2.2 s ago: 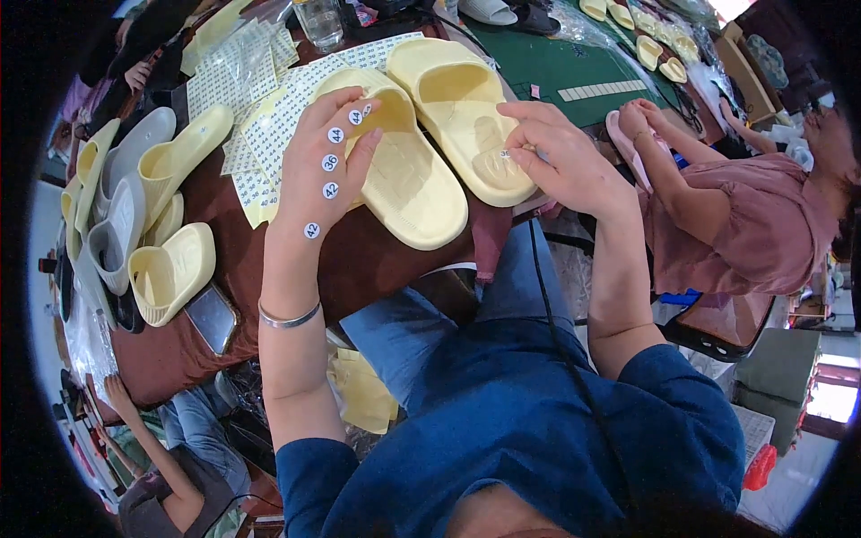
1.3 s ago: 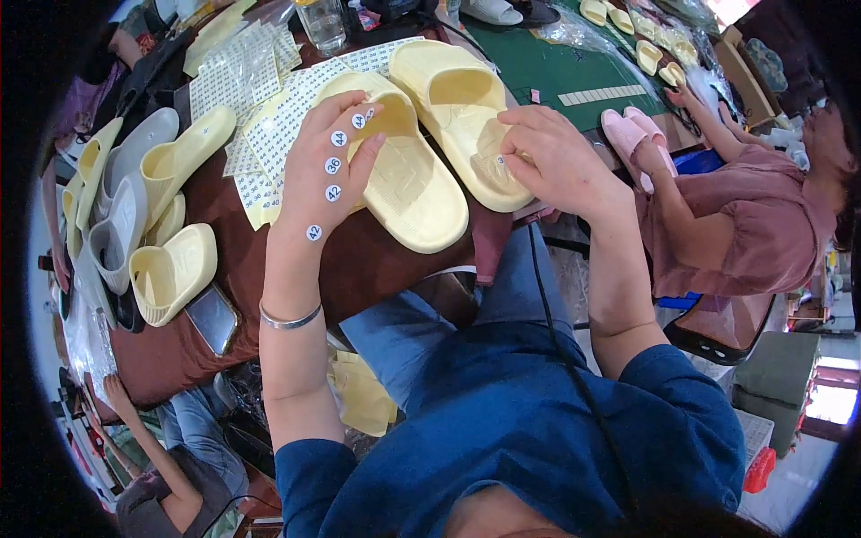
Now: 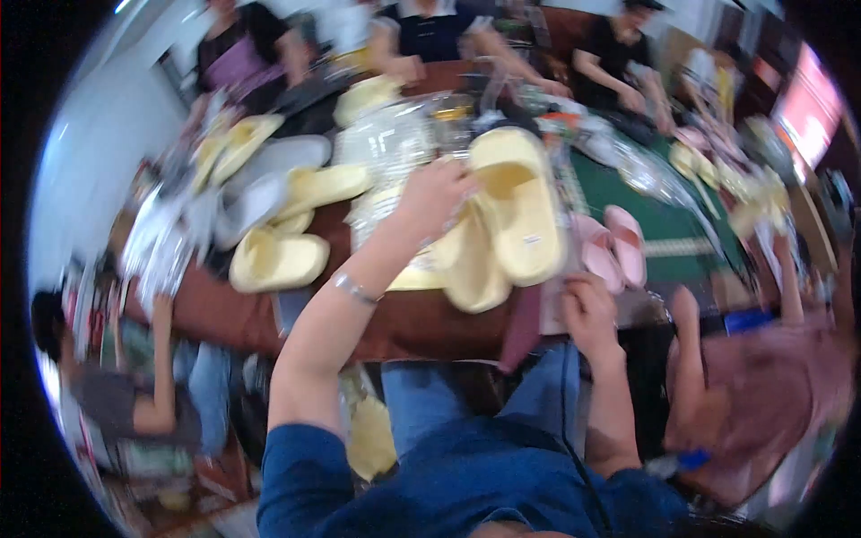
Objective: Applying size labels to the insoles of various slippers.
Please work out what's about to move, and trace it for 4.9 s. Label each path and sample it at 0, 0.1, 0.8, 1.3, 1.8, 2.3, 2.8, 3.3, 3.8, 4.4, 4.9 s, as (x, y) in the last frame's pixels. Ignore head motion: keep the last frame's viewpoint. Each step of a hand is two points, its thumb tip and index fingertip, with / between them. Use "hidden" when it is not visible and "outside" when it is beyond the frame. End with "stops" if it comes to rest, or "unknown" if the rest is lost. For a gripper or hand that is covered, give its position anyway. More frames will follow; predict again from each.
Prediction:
pair of pale yellow slippers: (495, 219) (495, 185) (161, 296) (214, 270) (207, 275) stops
pair of pink slippers: (608, 249) (608, 249) (608, 249) (608, 249) (608, 249) (608, 249) (609, 249) (614, 237) (625, 237) (639, 202) (486, 265)
round white size sticker: (530, 239) (539, 195) hidden hidden hidden hidden hidden hidden hidden hidden hidden
left hand: (455, 199)/(472, 185) (439, 171)/(455, 156) (139, 299)/(138, 283) (192, 274)/(187, 259) (217, 246)/(213, 230) (464, 237)/(471, 222) (443, 238)/(447, 223) (461, 239)/(465, 224) (463, 232)/(466, 218) (444, 203)/(443, 194) (393, 164)/(398, 161)
right hand: (568, 295)/(568, 290) (581, 294)/(580, 291) (592, 289)/(589, 289) (595, 294)/(593, 292) (574, 291)/(575, 288) (606, 284)/(611, 283) (604, 245)/(614, 242) (612, 248)/(618, 244) (618, 248)/(617, 241) (659, 187)/(664, 183) (528, 224)/(530, 199)

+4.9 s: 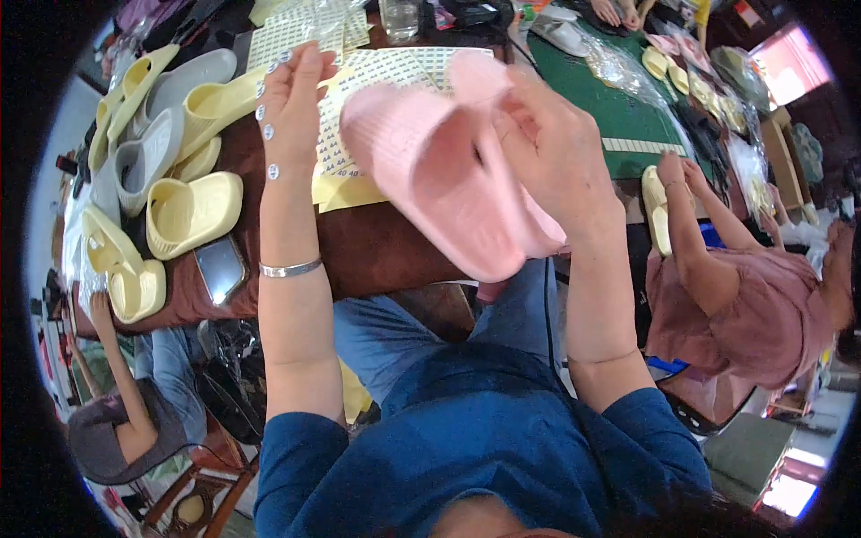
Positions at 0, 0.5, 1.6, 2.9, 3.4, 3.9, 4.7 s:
pair of pink slippers: (455, 168) (474, 177) (445, 183) stops
round size 42 sticker: (273, 171) (273, 171) (273, 171) (352, 210) (443, 208) (529, 210) (514, 224)
left hand: (314, 51)/(320, 48) (421, 162)/(400, 84) (424, 155)/(443, 100) (413, 164)/(421, 109) (425, 162)/(437, 116) (422, 149)/(447, 109) (417, 148)/(441, 110)
right hand: (513, 113)/(514, 81) (567, 201)/(585, 174) (540, 194)/(550, 180) (359, 209)/(331, 190) (426, 192)/(406, 179) (540, 217)/(538, 206) (529, 227)/(523, 211)

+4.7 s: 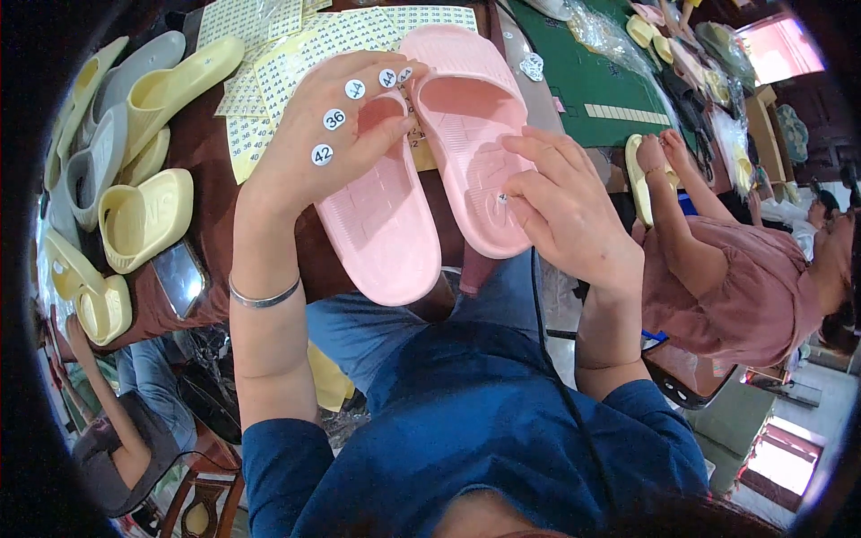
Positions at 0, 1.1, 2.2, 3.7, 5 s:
pair of pink slippers: (424, 161) (424, 161) (413, 153) (137, 80) (61, 178)
round size 42 sticker: (502, 199) (504, 196) (485, 195) (149, 9) hidden
left hand: (389, 118)/(418, 72) (390, 120)/(420, 71) (369, 123)/(429, 83) unknown
right hand: (521, 205)/(515, 187) (521, 202)/(515, 186) (534, 165)/(528, 144) (508, 171)/(512, 149) (487, 175)/(496, 162)

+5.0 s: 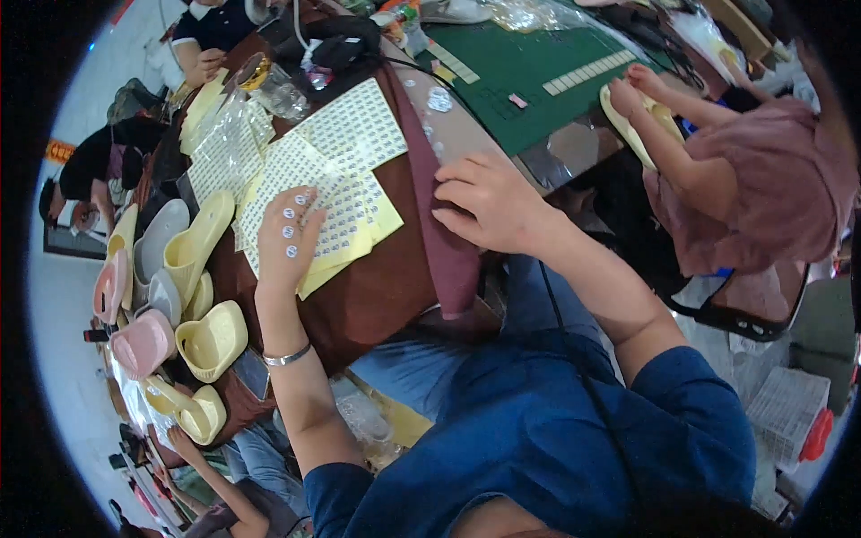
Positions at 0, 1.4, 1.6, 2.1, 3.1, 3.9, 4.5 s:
left hand: (321, 212)/(314, 192) (302, 195)/(284, 196) (306, 193)/(291, 193) (315, 195)/(304, 194) (316, 200)/(311, 197) stops

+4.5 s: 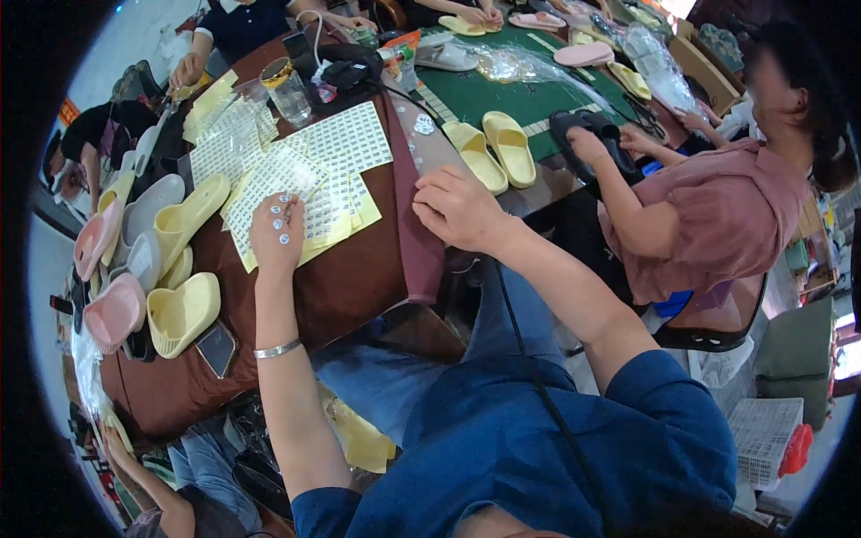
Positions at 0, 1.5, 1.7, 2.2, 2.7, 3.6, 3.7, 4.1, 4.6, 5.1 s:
pair of pale yellow slippers: (491, 152) (509, 112) (511, 69) (375, 184) (378, 192) stops
round size 36 sticker: (278, 223) (278, 223) (278, 223) (278, 223) (278, 223) (278, 223) (278, 223) (323, 221) (382, 219) (382, 218)
left hand: (297, 206)/(292, 202) (308, 216)/(303, 207) (311, 211)/(306, 201) (270, 201)/(268, 194) (362, 153)/(365, 136) (406, 212)/(410, 185) (407, 216)/(410, 188) (408, 217)/(406, 198) stops
right hand: (420, 209)/(422, 202) (515, 115)/(520, 107) (526, 74)/(532, 59) (391, 156)/(389, 132) (458, 111)/(455, 101) (395, 193)/(373, 180) (392, 201)/(368, 188) (392, 212)/(377, 198) (391, 208)/(384, 200) (394, 209)/(387, 200)

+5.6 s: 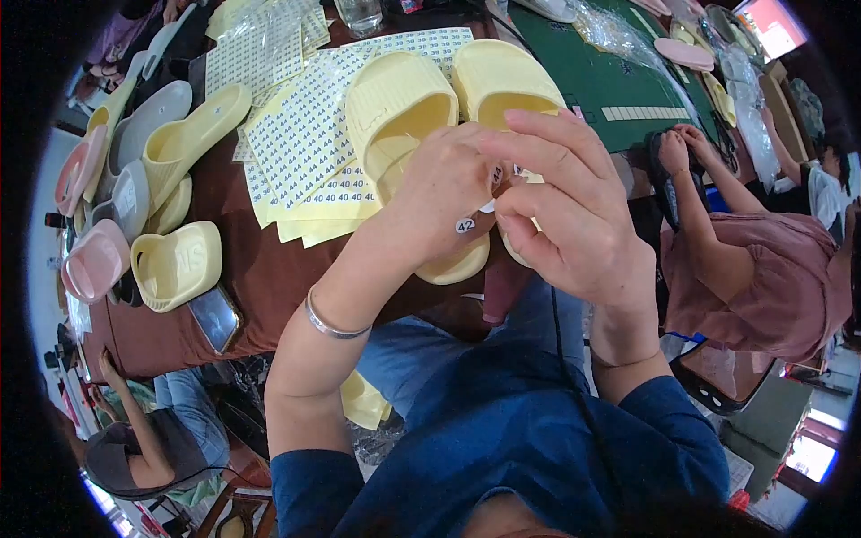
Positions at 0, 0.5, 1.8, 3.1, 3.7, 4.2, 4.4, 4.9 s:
pair of pale yellow slippers: (460, 157) (460, 157) (460, 157) (460, 157) (476, 157) (454, 144) (443, 146) (416, 118)
round size 36 sticker: (487, 207) (565, 201) (552, 218) (542, 210) (537, 205) (509, 203) (501, 202) (403, 246)
left hand: (500, 204)/(505, 182) (505, 151)/(511, 138) (497, 143)/(499, 130) (492, 142)/(495, 129) (479, 140)/(479, 103) (468, 141)/(431, 63) (451, 131)/(415, 63) (385, 87)/(353, 35)
right hand: (516, 206)/(519, 203) (577, 208)/(582, 201) (568, 218)/(571, 214) (567, 216)/(560, 207) (567, 166)/(572, 137) (540, 176)/(548, 137) (538, 184)/(542, 144) (536, 180)/(540, 139)

